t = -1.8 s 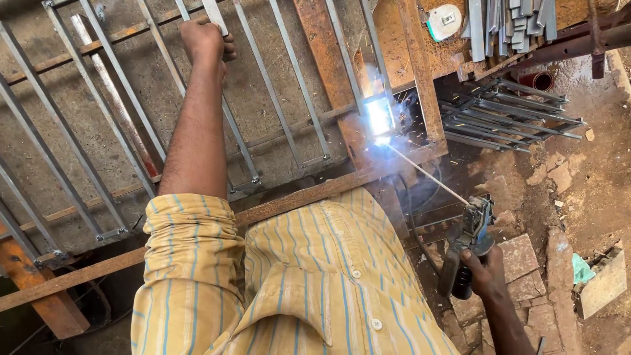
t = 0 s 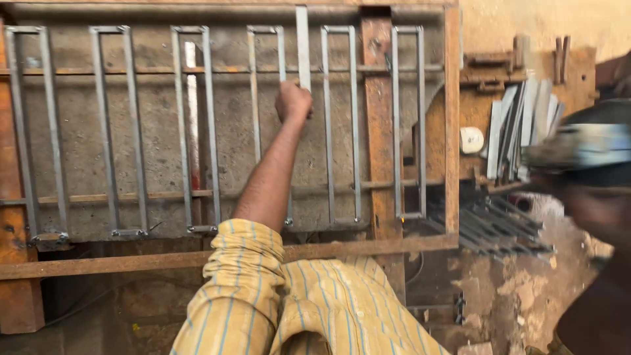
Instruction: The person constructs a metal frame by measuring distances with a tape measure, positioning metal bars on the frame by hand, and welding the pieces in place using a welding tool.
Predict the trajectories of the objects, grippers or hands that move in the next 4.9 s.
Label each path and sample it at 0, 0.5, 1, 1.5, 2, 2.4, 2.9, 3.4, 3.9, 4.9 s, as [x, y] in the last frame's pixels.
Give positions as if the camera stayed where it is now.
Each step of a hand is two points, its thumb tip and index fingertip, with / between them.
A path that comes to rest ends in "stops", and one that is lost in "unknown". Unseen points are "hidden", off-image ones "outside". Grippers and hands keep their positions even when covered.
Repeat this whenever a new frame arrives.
blue and black welding electrode holder: hidden [392, 91] [387, 91] [388, 89] [384, 93] [446, 62] [469, 67] [404, 97] [385, 94] [387, 91]
short flat steel strip: [303, 49] [306, 60] [306, 61] stops
left hand: [302, 86]/[303, 88] [306, 97]/[307, 94] [309, 105]/[311, 100] [310, 105]/[310, 99] [311, 106]/[308, 100] [308, 107]/[308, 102] [307, 109]/[303, 99] [308, 105]/[308, 99] stops

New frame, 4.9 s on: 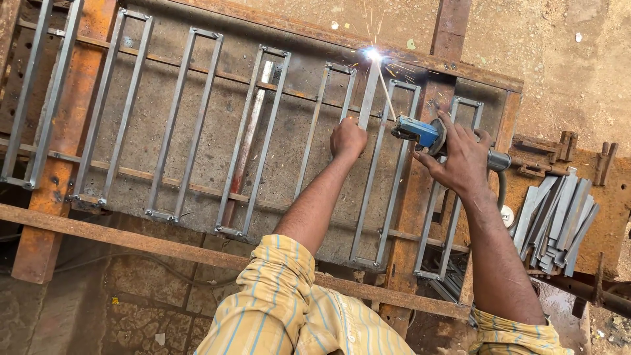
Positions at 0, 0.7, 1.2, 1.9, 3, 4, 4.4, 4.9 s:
blue and black welding electrode holder: [439, 139] [483, 167] [450, 209] [446, 200] [526, 209] [595, 162] [540, 137] [535, 144]
left hand: [358, 129]/[359, 125] [359, 134]/[357, 127] [355, 126]/[349, 131] [356, 127]/[352, 136] [356, 127]/[352, 141] [302, 172]/[301, 179] [219, 199]/[223, 199] [263, 170]/[263, 172]
right hand: [416, 158]/[442, 114] [452, 183]/[484, 152] [466, 196]/[444, 197] [459, 184]/[435, 187] [549, 206]/[518, 197] [569, 188]/[602, 159] [520, 161]/[544, 132] [547, 199]/[558, 199]

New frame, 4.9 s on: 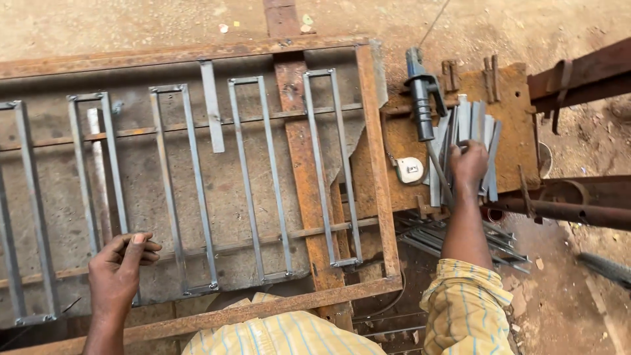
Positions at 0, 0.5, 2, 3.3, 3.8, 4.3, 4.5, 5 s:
white and green tape measure: [409, 170] [409, 170] [409, 170] [411, 176] [426, 161] [334, 90] [331, 97] [427, 91]
short flat steel strip: hidden [474, 136] [308, 98] [303, 107] stops
left hand: [142, 236]/[148, 236] [162, 230]/[166, 228] [319, 153]/[313, 140] [310, 152]/[298, 135] [309, 151]/[297, 135] stops
right hand: [457, 144]/[467, 140] [458, 149]/[469, 144] [306, 133]/[315, 106] [416, 189]/[415, 162] [415, 173]/[427, 148] [336, 97]/[332, 85] [332, 105]/[323, 100] [422, 98]/[407, 94]

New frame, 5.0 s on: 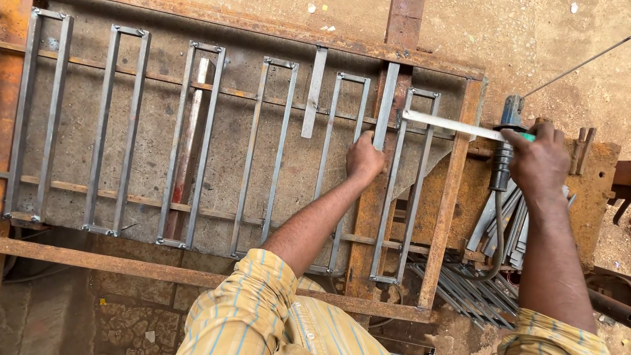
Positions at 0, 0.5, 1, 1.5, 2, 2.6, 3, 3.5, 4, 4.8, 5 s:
blue and black welding electrode holder: [506, 141] [506, 141] [506, 141] [506, 141] [506, 141] [506, 141] [506, 141] [506, 141] [510, 136] [518, 155] [460, 155]
white and green tape measure: [527, 139] [488, 109] [488, 108] [486, 108] [495, 130] [476, 147] [484, 148] [460, 207] [453, 221] stops
right hand: [516, 143]/[500, 133] [483, 114]/[469, 107] [482, 117]/[468, 106] [480, 115]/[467, 106] [481, 138]/[471, 128] [479, 159]/[459, 145] [478, 157]/[462, 143] [463, 208]/[458, 190] [495, 152]/[527, 139] [488, 169]/[517, 146] [439, 171]/[458, 143]

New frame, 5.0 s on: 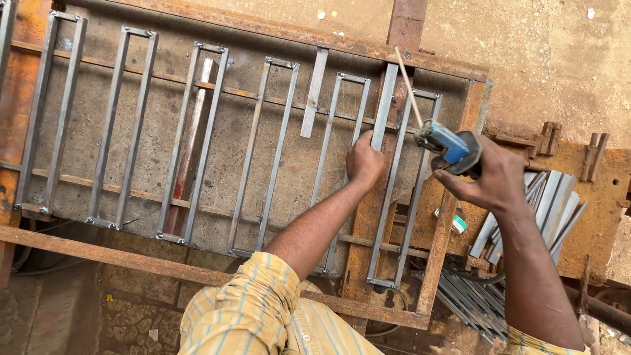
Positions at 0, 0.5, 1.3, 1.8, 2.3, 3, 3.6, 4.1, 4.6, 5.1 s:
blue and black welding electrode holder: [458, 153] [444, 155] [446, 154] [451, 155] [451, 156] [484, 236] [437, 245] [437, 246] [446, 240] outside
left hand: [374, 154]/[367, 132] [376, 155]/[371, 134] [378, 153]/[372, 133] [375, 152]/[372, 134] [376, 154]/[371, 135] [375, 153]/[369, 139] [373, 155]/[369, 155] stops
right hand: [440, 172]/[461, 144] [427, 182]/[453, 144] [431, 180]/[456, 145] [434, 178]/[457, 144] [434, 178]/[457, 141] [526, 208]/[490, 201] [476, 214]/[434, 211] [473, 213]/[437, 211] [476, 204]/[457, 205] [524, 348]/[533, 333]

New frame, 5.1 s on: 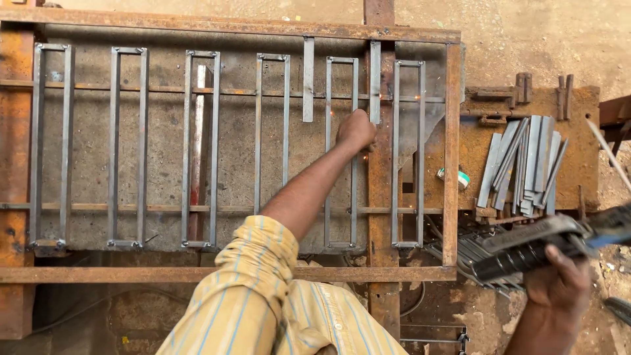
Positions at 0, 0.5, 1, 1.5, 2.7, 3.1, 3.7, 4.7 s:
blue and black welding electrode holder: [552, 242] [531, 186] [506, 118] outside [295, 11] stops
short flat steel strip: hidden hidden hidden hidden hidden [516, 140] [518, 141] [512, 174]
left hand: [369, 128]/[364, 127] [151, 82]/[158, 77] [122, 157]/[127, 148] [65, 234]/[65, 223] unknown

